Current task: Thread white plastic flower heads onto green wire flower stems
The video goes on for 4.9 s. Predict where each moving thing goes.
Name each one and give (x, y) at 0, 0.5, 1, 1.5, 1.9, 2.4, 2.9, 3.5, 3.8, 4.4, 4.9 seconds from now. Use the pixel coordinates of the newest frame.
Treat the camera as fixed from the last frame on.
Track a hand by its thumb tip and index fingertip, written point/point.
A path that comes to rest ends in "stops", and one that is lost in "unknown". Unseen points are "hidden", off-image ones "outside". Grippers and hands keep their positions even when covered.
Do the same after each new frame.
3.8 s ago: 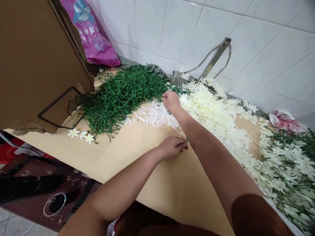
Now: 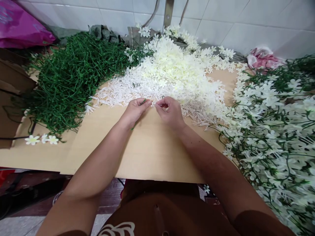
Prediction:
green wire stem: (141, 108) (142, 111) (142, 109) (144, 108) (149, 108) (147, 112) (137, 128) (138, 128) (139, 129) (151, 107) (145, 114)
white plastic flower head: (153, 104) (154, 105) (154, 105) (156, 104) (157, 106) (156, 107) (156, 110) (156, 114) (156, 114) (158, 109) (155, 114)
left hand: (159, 102)/(151, 105) (159, 104)/(152, 106) (159, 105)/(151, 103) (156, 102)/(150, 108) (155, 104)/(148, 111) (159, 106)/(149, 113) (158, 108)/(150, 115) (157, 110)/(150, 116) (158, 110)/(151, 116) (156, 105)/(150, 113) (155, 111)/(153, 118)
right hand: (156, 105)/(158, 107) (156, 105)/(157, 108) (154, 106)/(155, 107) (153, 103)/(157, 104) (155, 104)/(158, 104) (153, 108)/(160, 107) (151, 113)/(160, 110) (152, 115)/(159, 113) (151, 116)/(159, 113) (158, 108)/(162, 107) (153, 114)/(159, 112)

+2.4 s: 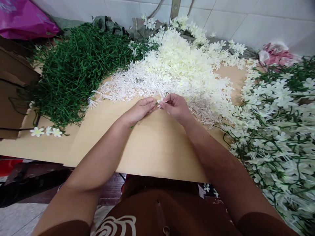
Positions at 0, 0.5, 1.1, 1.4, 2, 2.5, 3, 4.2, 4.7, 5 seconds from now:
green wire stem: (150, 108) (139, 124) (140, 124) (141, 125) (154, 103) (148, 110) (151, 106) (147, 127) (151, 124) (151, 124)
white plastic flower head: (159, 103) (159, 106) (159, 110) (159, 110) (161, 105) (158, 110) (163, 107) (128, 135) (149, 144) (149, 144)
white plastic stamen piece: hidden hidden hidden hidden hidden hidden hidden (167, 84) (174, 94) (174, 101)
left hand: (163, 102)/(152, 109) (161, 104)/(153, 111) (160, 106)/(153, 112) (161, 106)/(154, 112) (159, 101)/(153, 110) (158, 108)/(156, 114) (155, 99)/(153, 107) (158, 117)/(154, 118) (160, 109)/(161, 109) (176, 104)/(172, 103)
right hand: (157, 104)/(163, 103) (154, 109)/(164, 107) (154, 112)/(162, 110) (154, 112)/(162, 109) (162, 104)/(166, 104) (157, 110)/(162, 109) (163, 106)/(170, 105) (161, 85)/(170, 82) (170, 94)/(176, 94) (172, 103)/(177, 101)

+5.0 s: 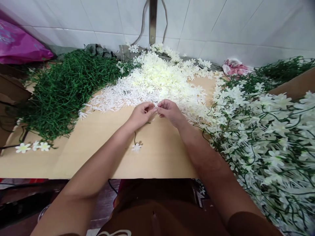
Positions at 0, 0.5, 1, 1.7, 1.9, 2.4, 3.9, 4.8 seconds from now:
green wire stem: (136, 133) (136, 133) (136, 133) (136, 133) (136, 133) (136, 133) (140, 125) (134, 129)
white plastic flower head: (136, 147) (136, 147) (136, 147) (136, 147) (136, 147) (136, 147) (129, 143) (126, 143)
white plastic flower head: hidden hidden (150, 88) (138, 107) (140, 109) (147, 113) (151, 116) (151, 115)
white plastic stamen piece: (156, 108) (167, 110) (167, 109) (156, 117) (155, 117) (152, 112) hidden hidden
left hand: (157, 109)/(155, 110) (149, 92)/(149, 89) (149, 89)/(149, 89) (139, 108)/(134, 106) (140, 110)/(138, 109) (148, 114)/(145, 114) (147, 123)/(149, 124) (150, 117)/(145, 117)
right hand: (154, 109)/(159, 107) (166, 106)/(169, 104) (167, 106)/(170, 104) (158, 117)/(155, 118) (155, 115)/(156, 116) (148, 114)/(151, 113) (150, 116)/(153, 112) (150, 116)/(154, 116)

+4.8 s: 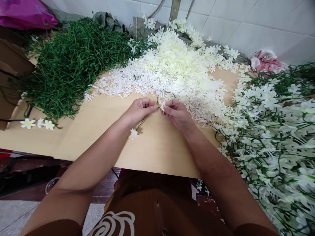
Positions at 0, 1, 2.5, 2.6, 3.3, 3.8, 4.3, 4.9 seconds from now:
white plastic flower head: (163, 107) (158, 113) (160, 112) (161, 112) (159, 110) hidden hidden hidden
white plastic stamen piece: hidden hidden hidden hidden hidden hidden (158, 86) (184, 93)
left hand: (163, 108)/(155, 108) (163, 112)/(154, 112) (163, 111)/(154, 118) (163, 110)/(154, 118) (166, 108)/(155, 116) (157, 104)/(160, 110) (156, 102)/(159, 107) (158, 95)/(161, 93)
right hand: (163, 108)/(166, 107) (154, 117)/(161, 114) (156, 114)/(163, 112) (157, 113)/(164, 112) (155, 113)/(161, 111) (181, 87)/(181, 80) (157, 84)/(156, 85) (180, 92)/(184, 90)

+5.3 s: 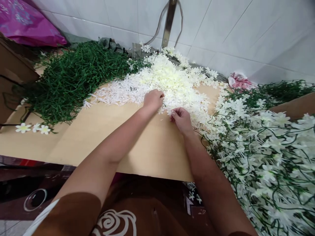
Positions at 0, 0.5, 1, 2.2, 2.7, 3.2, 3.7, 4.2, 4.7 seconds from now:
white plastic flower head: hidden (161, 109) (161, 111) (159, 113) (158, 111) (158, 113) (157, 112) (159, 116) (161, 115)
white plastic stamen piece: (173, 113) (170, 112) (168, 114) (164, 113) (163, 114) (161, 117) (162, 114) (164, 116) (165, 116)
left hand: (162, 98)/(163, 99) (160, 111)/(157, 110) (161, 114)/(158, 113) (163, 114)/(160, 115) (162, 114)/(160, 115) (159, 110)/(155, 111) (161, 114)/(158, 115) (162, 119)/(163, 119) (164, 113)/(161, 114)
right hand: (170, 111)/(173, 112) (168, 111)/(170, 110) (165, 111)/(167, 114) (158, 116)/(163, 114) (157, 113)/(165, 117) (156, 118)/(157, 124) (163, 115)/(164, 112) (164, 114)/(165, 117) (164, 114)/(165, 116)

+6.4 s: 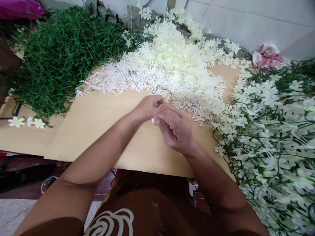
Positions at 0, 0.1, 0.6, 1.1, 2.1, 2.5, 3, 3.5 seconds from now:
white plastic flower head: (157, 104) (158, 104) (160, 104) (164, 104) (167, 106) (166, 106) (164, 103) (165, 106)
white plastic stamen piece: (154, 121) (167, 108) (165, 108) (167, 108) (171, 106) (171, 107) (166, 110) (166, 112)
left hand: (164, 109)/(161, 109) (166, 103)/(163, 106) (160, 105)/(161, 98) (161, 109)/(167, 99) (165, 104)/(166, 103) (171, 105)/(165, 103) (170, 97)/(160, 103) (170, 102)/(164, 105)
right hand: (160, 117)/(161, 124) (165, 107)/(165, 116) (161, 108)/(163, 111) (166, 107)/(167, 112) (168, 106)/(172, 106) (163, 106)/(169, 108) (166, 108)/(167, 103) (167, 106)/(170, 108)

